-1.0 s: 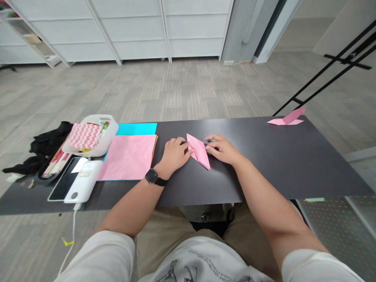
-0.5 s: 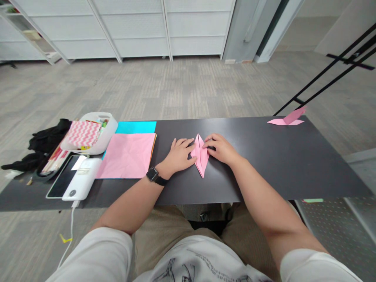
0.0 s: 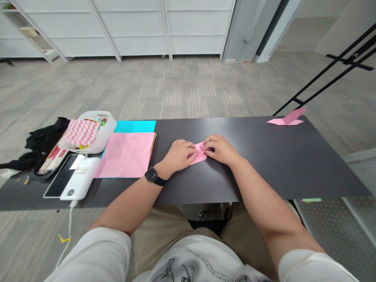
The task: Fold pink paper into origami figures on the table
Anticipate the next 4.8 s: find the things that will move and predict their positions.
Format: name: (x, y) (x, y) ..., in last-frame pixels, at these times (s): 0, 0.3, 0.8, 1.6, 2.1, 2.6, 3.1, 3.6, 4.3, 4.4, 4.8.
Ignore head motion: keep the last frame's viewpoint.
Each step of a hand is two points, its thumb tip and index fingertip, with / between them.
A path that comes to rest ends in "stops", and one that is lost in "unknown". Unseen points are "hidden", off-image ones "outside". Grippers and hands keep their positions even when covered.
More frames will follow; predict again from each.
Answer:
left hand: (196, 153)/(198, 155) (201, 162)/(201, 152) (196, 154)/(197, 154) (194, 151)/(198, 152) (194, 151)/(197, 154) (196, 152)/(196, 153) (196, 153)/(197, 152) (197, 152)/(197, 153) (187, 155)/(190, 149) stops
right hand: (205, 151)/(203, 152) (204, 153)/(202, 156) (201, 152)/(200, 154) (199, 150)/(201, 152) (199, 150)/(201, 151) (200, 152)/(197, 143) (205, 151)/(204, 140) (202, 150)/(199, 145) (204, 151)/(200, 144) (205, 151)/(201, 144) (208, 150)/(205, 142)

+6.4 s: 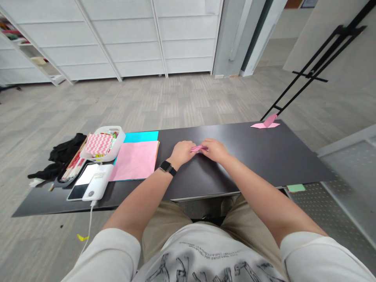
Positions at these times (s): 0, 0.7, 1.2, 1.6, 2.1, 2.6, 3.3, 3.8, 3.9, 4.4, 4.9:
partly folded pink origami paper: (198, 149) (198, 149) (198, 153) (199, 158) (199, 159) (199, 159) (199, 159) (202, 159) (203, 159) (202, 159) (199, 160)
left hand: (199, 150)/(194, 152) (195, 151)/(194, 152) (196, 160)/(198, 158) (198, 165)/(198, 165) (197, 165)/(197, 166) (196, 164)/(197, 166) (196, 168)/(199, 167) (198, 168)/(199, 168) (198, 169)/(200, 167) (198, 170)/(201, 167) (190, 172)/(192, 170)
right hand: (201, 149)/(199, 149) (201, 153)/(198, 153) (201, 159)/(199, 160) (204, 163)/(202, 164) (203, 164)/(203, 165) (202, 162)/(204, 164) (203, 162)/(201, 154) (212, 159)/(210, 150) (214, 158)/(210, 151) (208, 166)/(205, 165) (208, 166)/(204, 165)

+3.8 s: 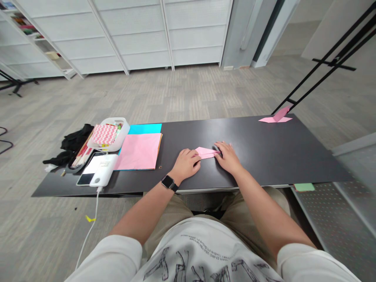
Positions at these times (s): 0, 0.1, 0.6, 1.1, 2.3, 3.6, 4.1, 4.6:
left hand: (199, 162)/(201, 161) (200, 162)/(201, 161) (200, 163)/(203, 160) (191, 165)/(193, 163) (200, 159)/(200, 158) stops
right hand: (215, 153)/(213, 144) (216, 152)/(213, 145) (210, 160)/(207, 159) (210, 160)/(206, 159) (216, 154)/(208, 148) (206, 159)/(206, 161) (206, 158)/(208, 160) (207, 157)/(209, 159)

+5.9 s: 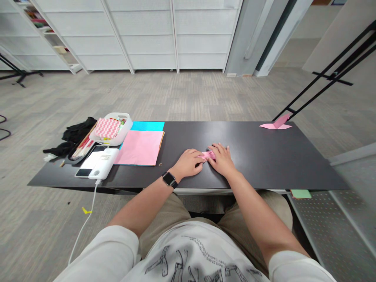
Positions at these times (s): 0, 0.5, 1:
right hand: (209, 157)/(208, 148) (219, 155)/(217, 146) (210, 160)/(206, 155)

